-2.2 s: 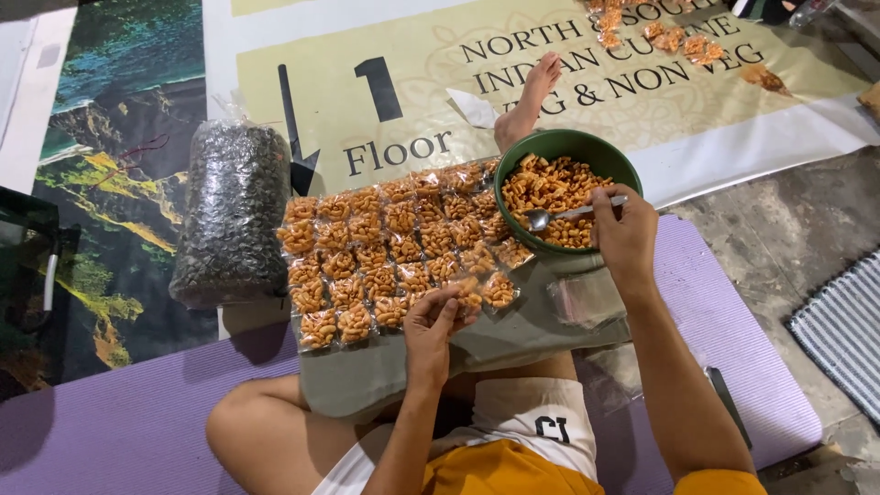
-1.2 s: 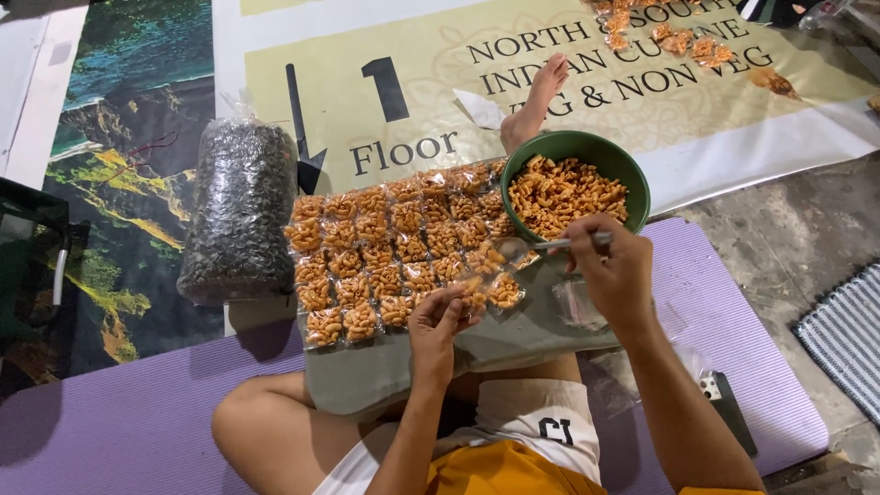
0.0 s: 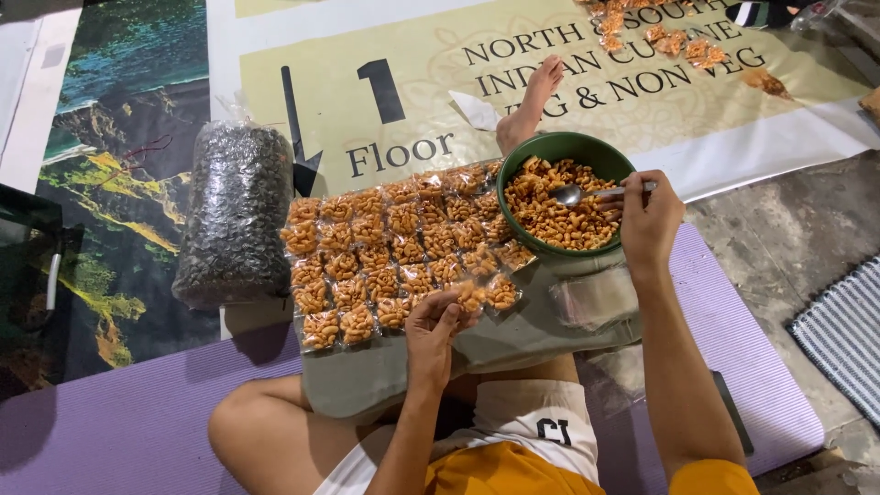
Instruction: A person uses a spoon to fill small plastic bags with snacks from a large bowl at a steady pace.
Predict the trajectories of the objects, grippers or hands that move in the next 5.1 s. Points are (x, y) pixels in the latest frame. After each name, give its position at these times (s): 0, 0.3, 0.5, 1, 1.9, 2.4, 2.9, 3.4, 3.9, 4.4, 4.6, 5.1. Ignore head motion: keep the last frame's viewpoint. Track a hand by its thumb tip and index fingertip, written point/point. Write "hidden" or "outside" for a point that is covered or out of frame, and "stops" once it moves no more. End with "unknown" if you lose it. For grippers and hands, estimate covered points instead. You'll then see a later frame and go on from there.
metal spoon: (601, 193) (590, 190) (595, 191) (588, 197) (551, 234) (545, 247) (602, 227) (580, 228) (591, 218) (575, 233) (549, 254) (546, 261)
right hand: (637, 173)/(622, 183) (617, 171)/(605, 180) (629, 170)/(613, 180) (614, 175)/(604, 183) (583, 207)/(575, 222) (608, 232)/(587, 241) (626, 210)/(619, 222) (604, 211)/(597, 220) (616, 197)/(610, 208) (613, 204)/(603, 218) (578, 231)/(575, 242) (576, 253)/(569, 259)

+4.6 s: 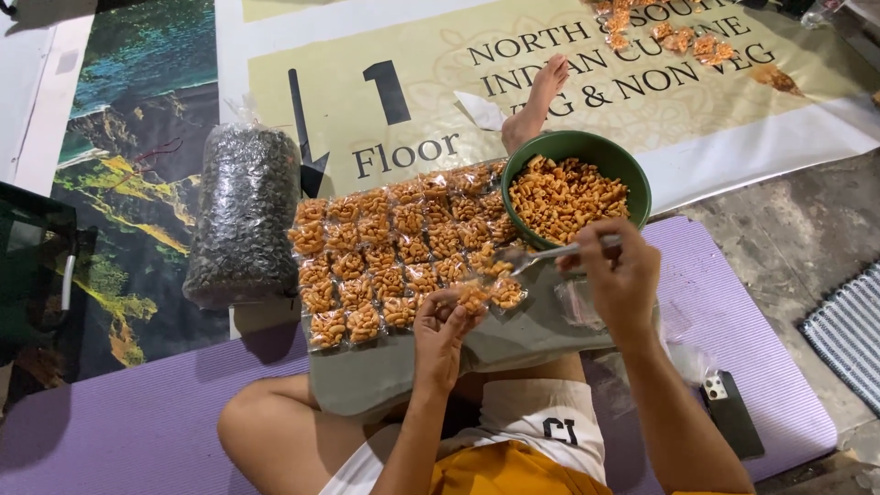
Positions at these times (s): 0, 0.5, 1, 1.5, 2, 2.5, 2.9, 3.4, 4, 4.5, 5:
metal spoon: (553, 253) (549, 259) (601, 238) (615, 222) (576, 216) (577, 220) (601, 216) (581, 237) (526, 280) (600, 212) (569, 203)
left hand: (460, 307)/(455, 294) (458, 305)/(451, 290) (448, 304)/(448, 284) (449, 300)/(454, 275) (457, 308)/(450, 284) (447, 303)/(445, 289) (446, 301)/(449, 285) (451, 297)/(454, 280) stops
right hand: (581, 229)/(578, 241) (579, 252)/(573, 257) (664, 234)/(645, 237) (662, 211)/(645, 218) (600, 206)/(594, 211) (599, 205)/(590, 213) (642, 200)/(630, 205) (630, 210)/(619, 220) (546, 280)/(537, 277) (631, 203)/(621, 208) (596, 195)/(584, 202)

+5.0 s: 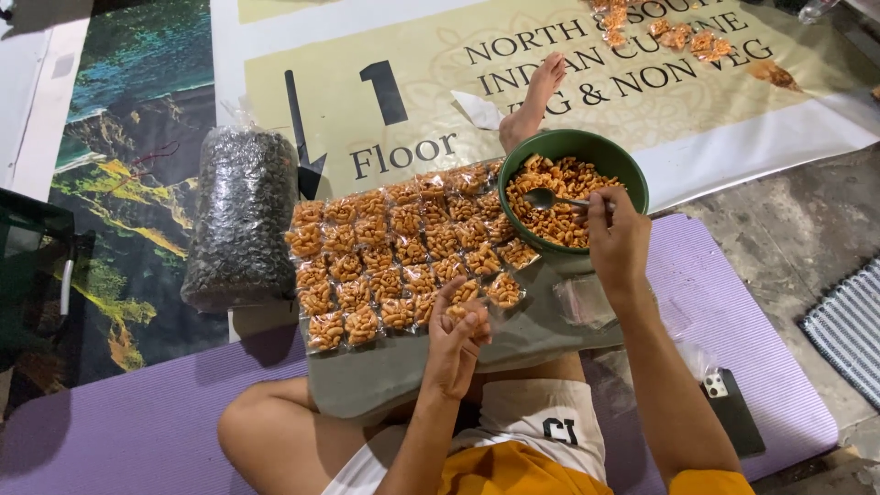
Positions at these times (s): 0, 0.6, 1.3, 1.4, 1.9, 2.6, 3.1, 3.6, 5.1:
metal spoon: (569, 202) (565, 214) (595, 209) (603, 209) (572, 232) (531, 271) (577, 247) (608, 226) (578, 213)
small clear plastic bag: (466, 307) (459, 296) (465, 294) (466, 293) (472, 288) (475, 288) (471, 292) (462, 279) (484, 276)
left hand: (472, 313)/(460, 280) (452, 297)/(453, 279) (451, 295)/(453, 282) (452, 293)/(455, 279) (465, 294)/(461, 278) (465, 295)/(463, 268) (459, 290)/(461, 272) (454, 275)/(451, 253) (477, 276)/(471, 260)
right hand: (596, 193)/(585, 201) (589, 202)/(576, 208) (628, 195)/(615, 203) (641, 194)/(625, 203) (606, 210)/(595, 225) (559, 275)/(553, 267) (640, 268)/(623, 263) (636, 222)/(629, 226) (486, 273)/(489, 270)

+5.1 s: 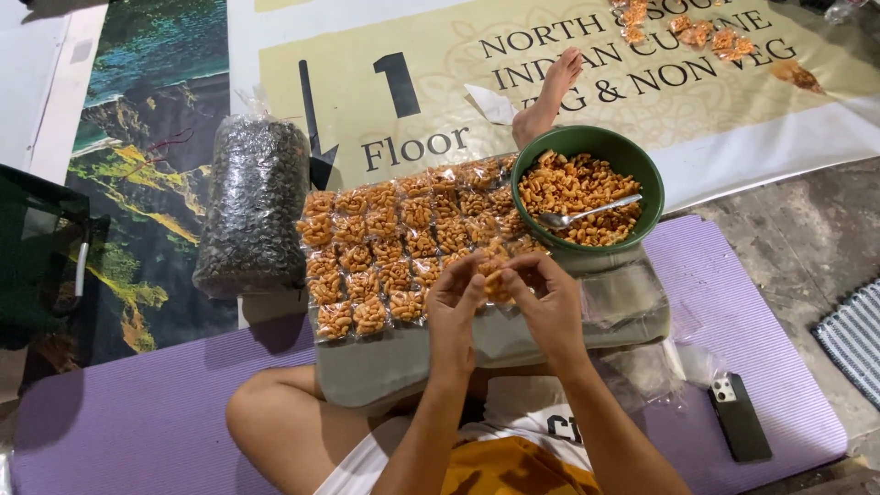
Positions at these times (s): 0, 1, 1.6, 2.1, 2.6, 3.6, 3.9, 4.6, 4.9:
small clear plastic bag: (492, 275) (488, 285) (488, 286) (488, 297) (484, 308) (450, 300) (454, 299) (449, 303) (437, 304)
left hand: (485, 275)/(479, 258) (478, 272)/(476, 260) (474, 275)/(480, 271) (479, 281)/(481, 275) (460, 299)/(475, 293) (435, 290)/(445, 294) (445, 296)/(444, 288) (441, 298)/(443, 291) (430, 298)/(429, 289)
right hand: (494, 272)/(497, 268) (495, 267)/(497, 271) (504, 275)/(500, 276) (500, 281)/(495, 277) (500, 290)/(493, 283) (463, 301)/(460, 286) (469, 292)/(465, 281) (453, 298)/(457, 296) (441, 305)/(443, 300)

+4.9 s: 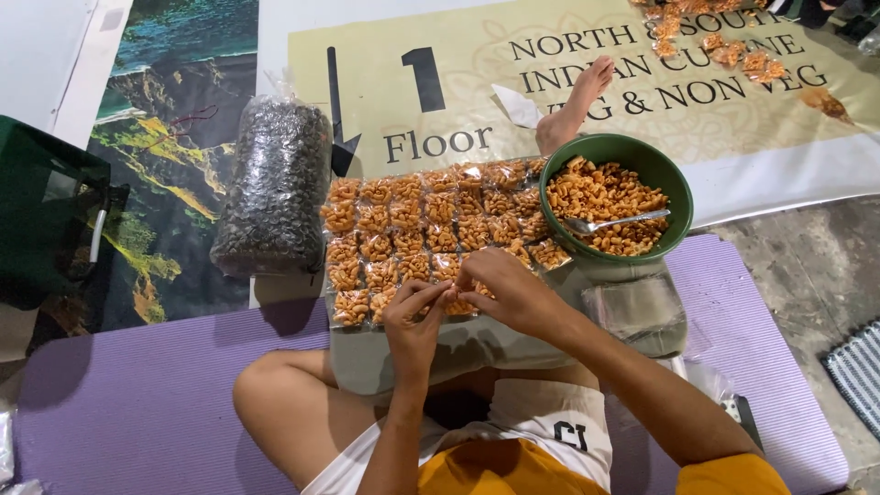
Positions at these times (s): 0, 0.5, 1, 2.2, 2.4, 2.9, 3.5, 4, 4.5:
small clear plastic bag: (459, 296) (454, 273) (472, 203) stops
left hand: (453, 289)/(453, 279) (442, 292)/(424, 265) (454, 330)/(454, 309) (452, 331)/(452, 315) (452, 332)/(454, 315) (452, 331)/(456, 316) stops
right hand: (462, 297)/(465, 291) (460, 274)/(462, 266) (466, 202)/(471, 198) (472, 199)/(472, 194) (482, 238)/(482, 229) (633, 304)/(631, 318) (688, 328)/(699, 321) (614, 326)/(628, 306) (633, 317)/(637, 315)

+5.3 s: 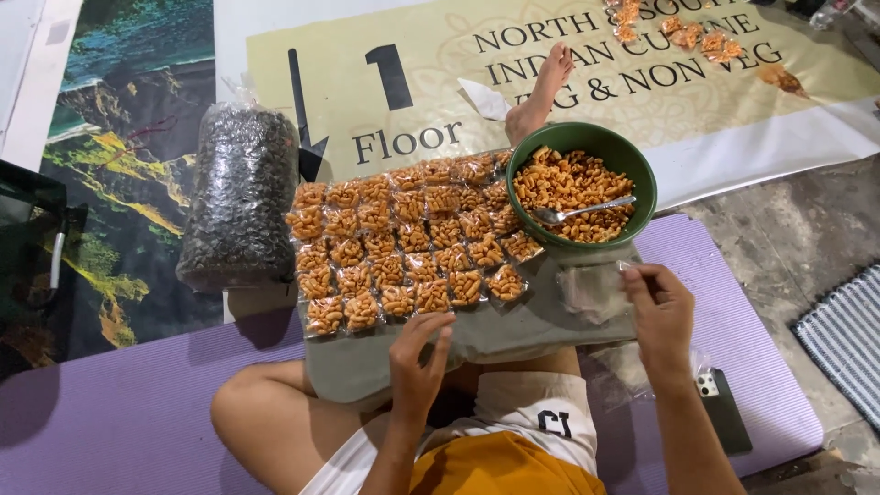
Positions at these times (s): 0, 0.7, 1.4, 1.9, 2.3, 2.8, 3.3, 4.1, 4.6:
small clear plastic bag: (605, 282) (505, 278) (485, 280) (490, 286) (489, 282) (485, 286) (487, 280) (491, 285) (485, 289)
left hand: (452, 331)/(453, 317) (493, 303)/(494, 301) (464, 289)/(463, 292) (485, 281)/(478, 280) (477, 278)/(476, 287) (480, 280)/(475, 275) (457, 284)/(463, 281) (461, 294)/(465, 296) (455, 302)/(461, 303)
right hand: (627, 277)/(625, 270) (505, 257)/(493, 252) (507, 259)/(504, 262) (496, 269)/(497, 273) (505, 265)/(503, 247) (483, 280)/(484, 281) (518, 262)/(503, 268) (521, 270)/(512, 272) (608, 207)/(612, 195)

